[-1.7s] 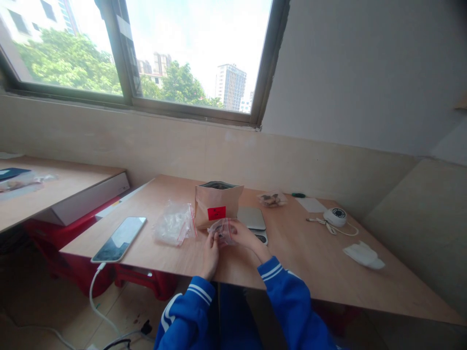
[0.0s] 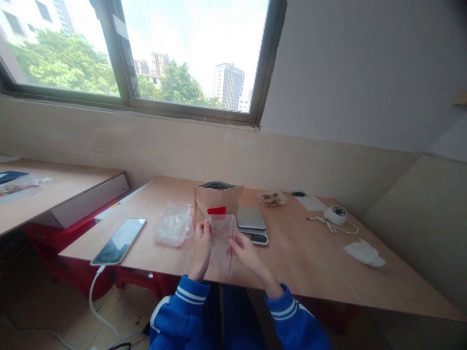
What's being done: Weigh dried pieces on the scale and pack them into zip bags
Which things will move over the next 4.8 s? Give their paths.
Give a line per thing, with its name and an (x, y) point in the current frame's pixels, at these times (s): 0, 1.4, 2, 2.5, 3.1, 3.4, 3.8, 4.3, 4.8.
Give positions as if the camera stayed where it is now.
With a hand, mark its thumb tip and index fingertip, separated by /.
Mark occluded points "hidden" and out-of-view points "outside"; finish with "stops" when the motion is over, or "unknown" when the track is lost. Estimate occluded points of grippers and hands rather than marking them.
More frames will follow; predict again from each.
clear zip bag with red seal: (221, 243) (175, 223) stops
clear zip bag with red seal: (273, 197) (271, 195) (280, 183) (247, 255) (231, 253) (226, 256) (225, 253) (231, 261) (227, 256)
bunch of dark dried slices: hidden hidden (281, 184) (247, 268) hidden hidden hidden (214, 256) (217, 255)
left hand: (209, 220)/(212, 230) (170, 210)/(156, 208) (184, 222)/(186, 218) (238, 258)/(241, 258) (232, 252)/(227, 261) (233, 254)/(228, 267) (236, 257)/(234, 271) (241, 268)/(238, 280) (239, 257)/(239, 269)
right hand: (227, 239)/(224, 238) (268, 205)/(266, 199) (291, 185)/(291, 184) (268, 239)/(258, 235) (233, 263)/(230, 257) (232, 264)/(227, 268) (237, 262)/(230, 260) (249, 257)/(241, 258) (242, 259)/(235, 258)

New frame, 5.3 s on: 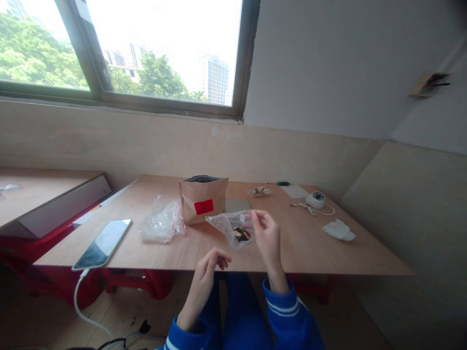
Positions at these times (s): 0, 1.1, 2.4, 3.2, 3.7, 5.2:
clear zip bag with red seal: (233, 228) (210, 228) (207, 223) stops
bunch of dark dried slices: (240, 234) hidden (207, 172) hidden hidden hidden
left hand: (219, 252)/(230, 261) (215, 233)/(213, 223) (212, 231)/(209, 235) (211, 231)/(209, 232) (210, 230)/(211, 228) (209, 230)/(213, 226)

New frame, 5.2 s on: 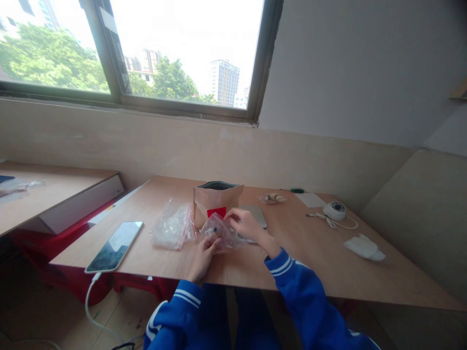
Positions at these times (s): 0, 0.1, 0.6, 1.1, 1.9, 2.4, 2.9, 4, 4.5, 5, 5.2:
clear zip bag with red seal: (220, 233) (220, 233) (220, 233) (221, 232) (223, 228) (218, 246) (211, 236) (173, 222) stops
clear zip bag with red seal: (272, 198) (272, 198) (272, 198) (272, 198) (272, 198) (272, 198) (272, 198) (280, 195) (263, 262) (232, 278) (229, 276)
small dark dried piece: (215, 230) (215, 230) (217, 230) (226, 189) hidden hidden hidden hidden hidden hidden hidden
bunch of pale and brown dried slices: hidden hidden hidden hidden hidden hidden hidden (281, 197) (263, 270) hidden hidden
left hand: (223, 239)/(225, 234) (222, 238)/(225, 232) (222, 239)/(226, 234) (220, 238)/(223, 235) (208, 232)/(215, 224) (202, 223)/(209, 224) (208, 241)/(206, 234) (181, 228)/(182, 221) (247, 263)/(249, 261) (234, 256)/(231, 264) (235, 255)/(227, 267)
right hand: (230, 219)/(224, 222) (228, 222)/(222, 223) (225, 236)/(221, 227) (235, 189)/(231, 190) (233, 237)/(233, 237) (223, 249)/(223, 254) (225, 245)/(220, 249) (288, 198)/(287, 198) (276, 242)/(271, 238) (235, 265)/(233, 260) (233, 267)/(232, 268)

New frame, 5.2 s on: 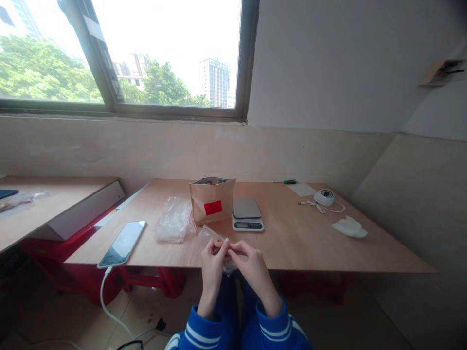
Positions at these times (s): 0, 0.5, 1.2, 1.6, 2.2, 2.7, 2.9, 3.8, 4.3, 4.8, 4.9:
clear zip bag with red seal: (217, 246) (223, 244) (236, 227) (219, 221) (215, 221) (216, 221) (216, 220) (212, 218) stops
bunch of pale and brown dried slices: hidden hidden (240, 231) (226, 227) (218, 223) (229, 218) (230, 218) (231, 175) (211, 181) (212, 177) (209, 181)
left hand: (229, 241)/(224, 252) (236, 244)/(227, 255) (222, 246)/(225, 247) (226, 236)/(225, 227) (224, 232)/(223, 225) (222, 233)/(223, 228) (221, 233)/(222, 229) (214, 229)/(215, 228) stops
right hand: (229, 250)/(228, 252) (235, 247)/(235, 254) (251, 214)/(251, 217) (234, 212)/(232, 211) (221, 231)/(212, 224) (227, 217)/(220, 215) (229, 216)/(223, 212) (237, 173)/(235, 169) (214, 186)/(211, 181) (217, 175)/(213, 173) (215, 179)/(211, 179)

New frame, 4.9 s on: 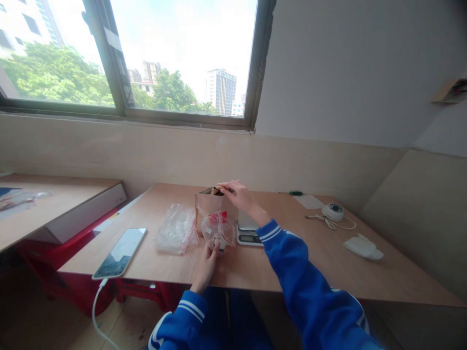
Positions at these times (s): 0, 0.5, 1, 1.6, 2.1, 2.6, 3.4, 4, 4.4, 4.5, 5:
clear zip bag with red seal: (218, 230) (221, 232) (221, 239) (223, 238) (224, 236) (224, 237) (226, 234) (223, 254) (227, 260) (227, 261) (222, 263)
round pale dried slice with dark rim: (220, 244) (221, 243) (222, 242) (241, 192) hidden hidden (228, 194) stops
left hand: (219, 242)/(221, 242) (223, 246)/(221, 241) (223, 248)/(224, 243) (222, 246)/(223, 244) (223, 246)/(224, 246) (223, 246)/(224, 247) (229, 250)/(224, 236) (213, 228)/(216, 233) (214, 231)/(213, 240) (215, 231)/(213, 240) (202, 232)/(204, 242)
right hand: (222, 189)/(218, 188) (229, 194)/(223, 191) (225, 247)/(216, 239) (238, 197)/(237, 188) (222, 196)/(217, 198) (225, 193)/(221, 200) (231, 239)/(237, 225) (231, 240)/(228, 242) (235, 242)/(228, 249) stops

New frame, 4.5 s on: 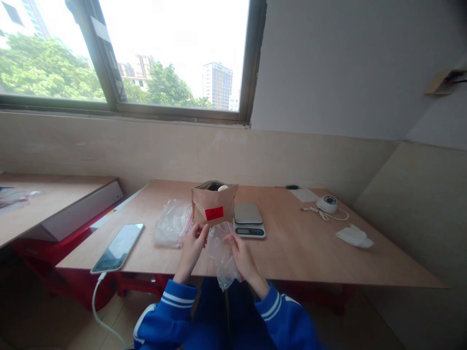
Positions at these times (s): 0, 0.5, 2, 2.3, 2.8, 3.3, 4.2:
clear zip bag with red seal: (223, 253) (218, 254) (174, 224) stops
left hand: (211, 225)/(209, 233) (198, 225)/(200, 235) (185, 225)/(182, 219) (184, 224)/(183, 220) (187, 221)/(185, 215) unknown
right hand: (230, 236)/(224, 243) (229, 236)/(223, 243) (282, 237)/(281, 240) (282, 237)/(281, 239) (282, 239)/(280, 241) (265, 238)/(258, 229) (287, 231)/(281, 226)

